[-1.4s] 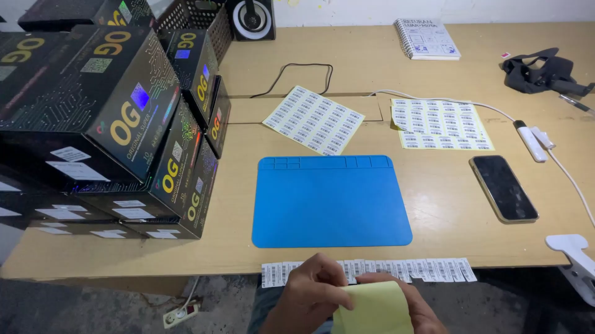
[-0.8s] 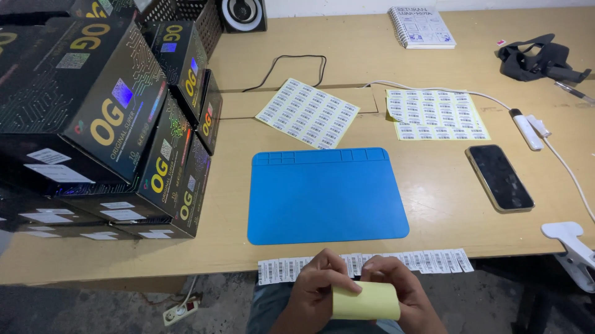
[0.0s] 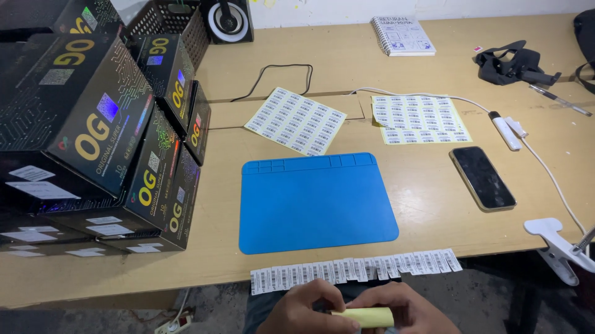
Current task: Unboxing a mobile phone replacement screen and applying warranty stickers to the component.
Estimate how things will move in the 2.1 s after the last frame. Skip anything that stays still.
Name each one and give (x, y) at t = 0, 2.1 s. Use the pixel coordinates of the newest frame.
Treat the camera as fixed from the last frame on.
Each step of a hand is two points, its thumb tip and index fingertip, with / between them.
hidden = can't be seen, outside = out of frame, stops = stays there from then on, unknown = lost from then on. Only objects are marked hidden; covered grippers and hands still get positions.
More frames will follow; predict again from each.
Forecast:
left hand: (349, 333)/(357, 324) (296, 233)/(296, 228)
right hand: (371, 329)/(347, 304) (348, 98)/(339, 97)

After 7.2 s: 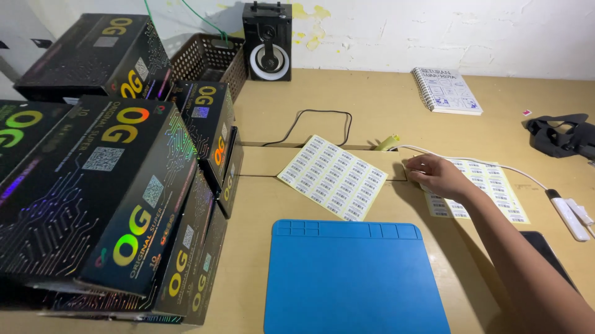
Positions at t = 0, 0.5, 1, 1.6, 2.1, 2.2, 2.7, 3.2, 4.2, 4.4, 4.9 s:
black OG cardboard box: (102, 190) (102, 190) (102, 190) (102, 190) (95, 180) (97, 187) (359, 277) (378, 280) (368, 289) (334, 288) (346, 281)
right hand: (408, 178)/(405, 170) (403, 177)/(403, 170) (337, 250)/(324, 230) (216, 279)/(196, 213) (179, 149)/(175, 117) (189, 153)/(178, 121) (383, 205)/(363, 192) (395, 210)/(373, 220) (358, 237)/(324, 218) (392, 246)/(342, 229) (385, 323)/(385, 245)

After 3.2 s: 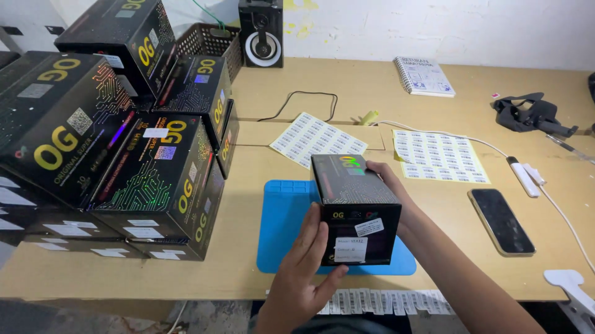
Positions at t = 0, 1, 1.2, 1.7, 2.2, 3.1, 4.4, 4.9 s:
black OG cardboard box: (353, 209) (345, 218) (316, 214) (328, 214) (335, 213) stops
left hand: (345, 271)/(328, 224) (352, 262)/(350, 235) (330, 250)/(326, 224) (337, 245)/(353, 225) (338, 270)/(339, 234) (334, 267)/(339, 238) (266, 228)/(277, 209) (282, 249)/(283, 236)
right hand: (369, 158)/(353, 171) (338, 178)/(310, 169) (362, 173)/(324, 173) (360, 247)/(361, 187) (366, 244)/(356, 187) (351, 200)/(335, 187) (372, 267)/(391, 220) (383, 229)/(387, 200)

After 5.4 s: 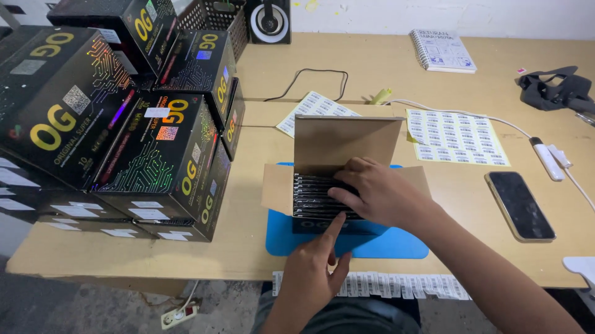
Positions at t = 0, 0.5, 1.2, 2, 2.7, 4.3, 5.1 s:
black OG cardboard box: (342, 202) (343, 199) (342, 200) (357, 182) (275, 154) (228, 192) (228, 192)
stack of black screen packets: (327, 197) (340, 196) (328, 199) (392, 196) (432, 194) (395, 211) (359, 216)
single black screen packet: hidden hidden hidden hidden (457, 193) (413, 204) (368, 214)
left hand: (349, 254)/(341, 214) (348, 263)/(342, 223) (349, 263)/(342, 221) (352, 167)/(319, 104) (290, 204)/(223, 178) (266, 248)/(191, 247) (299, 301)/(295, 294)
right hand: (330, 193)/(333, 182) (352, 220)/(334, 166) (334, 223)/(335, 184) (345, 185)/(332, 175) (457, 186)/(438, 188) (412, 193)/(392, 201) (357, 212)/(342, 218)

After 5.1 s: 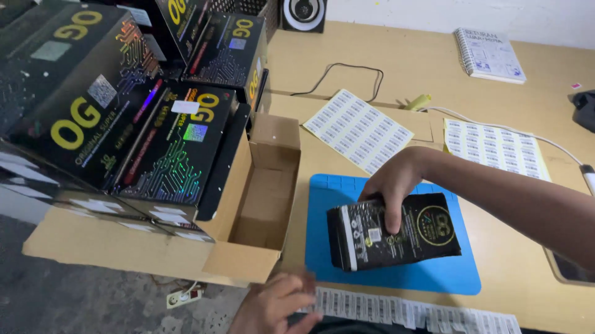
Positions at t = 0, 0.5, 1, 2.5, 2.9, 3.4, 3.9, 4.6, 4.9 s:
stack of black screen packets: (392, 234) (341, 225) stops
single black screen packet: (402, 231) (344, 222) (338, 214) stops
right hand: (393, 231)/(371, 231) (344, 219)/(327, 230) (377, 212)/(353, 185) (468, 277)/(459, 257) (467, 275)/(462, 252) (448, 271)/(451, 249) (444, 273)/(445, 253) (444, 279)/(443, 258) (444, 280)/(443, 261)

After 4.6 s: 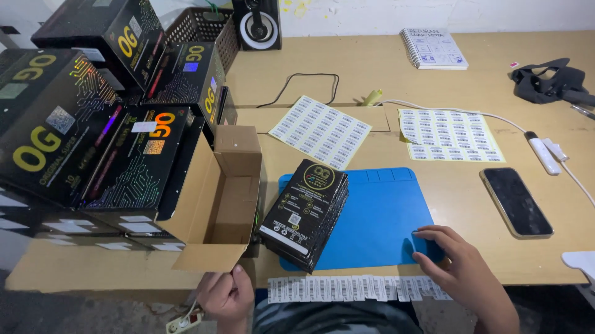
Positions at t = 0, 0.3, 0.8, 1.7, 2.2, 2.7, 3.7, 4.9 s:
stack of black screen packets: (305, 216) (305, 216) (305, 216) (295, 213) (294, 211) (293, 212) (286, 202) (285, 202)
single black screen packet: (303, 209) (303, 209) (303, 209) (292, 204) (292, 203) (291, 203) (285, 193) (328, 251)
left hand: (235, 265)/(237, 289) (236, 266)/(237, 291) (239, 271)/(234, 300) (231, 268)/(208, 267) (278, 280)/(280, 273) (380, 296)/(363, 251) (379, 220)/(333, 198) (304, 289)/(299, 292)
right hand: (414, 256)/(413, 237) (414, 256)/(413, 239) (407, 253)/(405, 237) (327, 231)/(331, 196) (318, 259)/(326, 214) (366, 248)/(365, 208) (378, 265)/(375, 231) (398, 288)/(387, 236)

